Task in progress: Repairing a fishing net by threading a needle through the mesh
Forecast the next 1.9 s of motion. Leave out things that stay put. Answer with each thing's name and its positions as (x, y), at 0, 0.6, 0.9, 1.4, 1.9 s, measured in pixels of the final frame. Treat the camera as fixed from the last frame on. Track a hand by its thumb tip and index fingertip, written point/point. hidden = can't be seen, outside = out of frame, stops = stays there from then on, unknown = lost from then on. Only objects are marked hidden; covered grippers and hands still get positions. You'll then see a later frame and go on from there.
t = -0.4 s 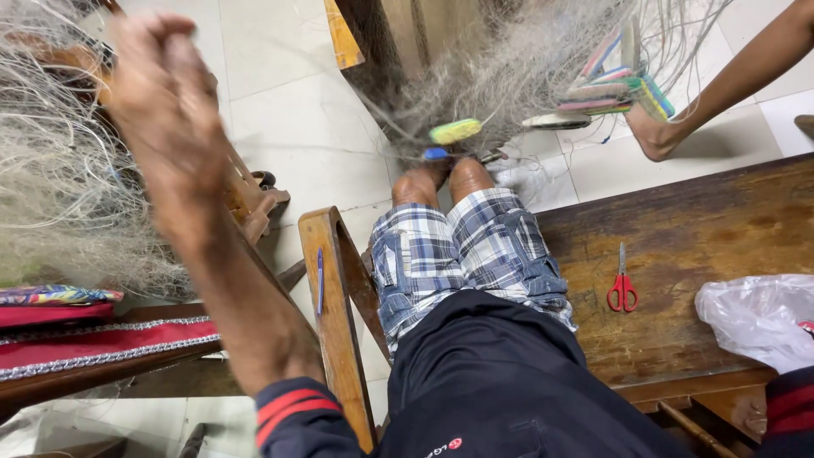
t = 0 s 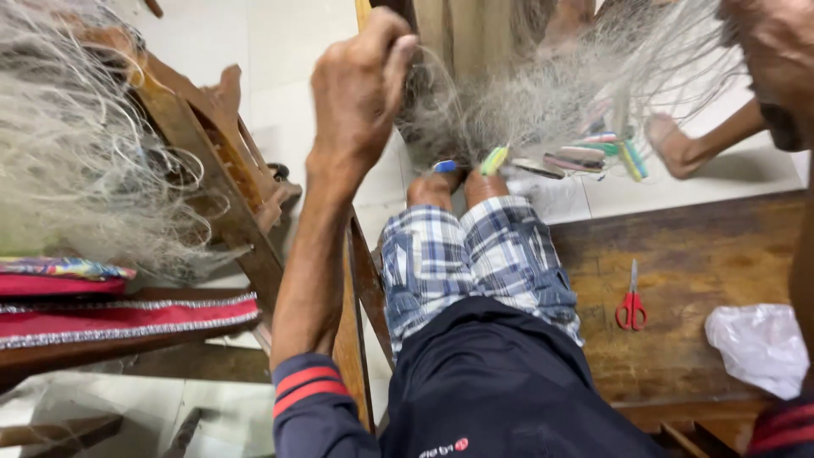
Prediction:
fishing net with colorful floats: (566, 102) (522, 166) (519, 157) (506, 139) (495, 126)
long dark net needle: hidden (538, 56) (544, 57) (528, 54) (540, 39)
left hand: (401, 31)/(396, 39) (545, 86)/(525, 82) (549, 85)/(536, 71) (481, 94)/(469, 92) (428, 98)/(430, 91)
right hand: (668, 134)/(707, 27) (549, 101)/(544, 90) (541, 87)/(544, 92) (552, 78)/(553, 85) (556, 67)/(556, 74)

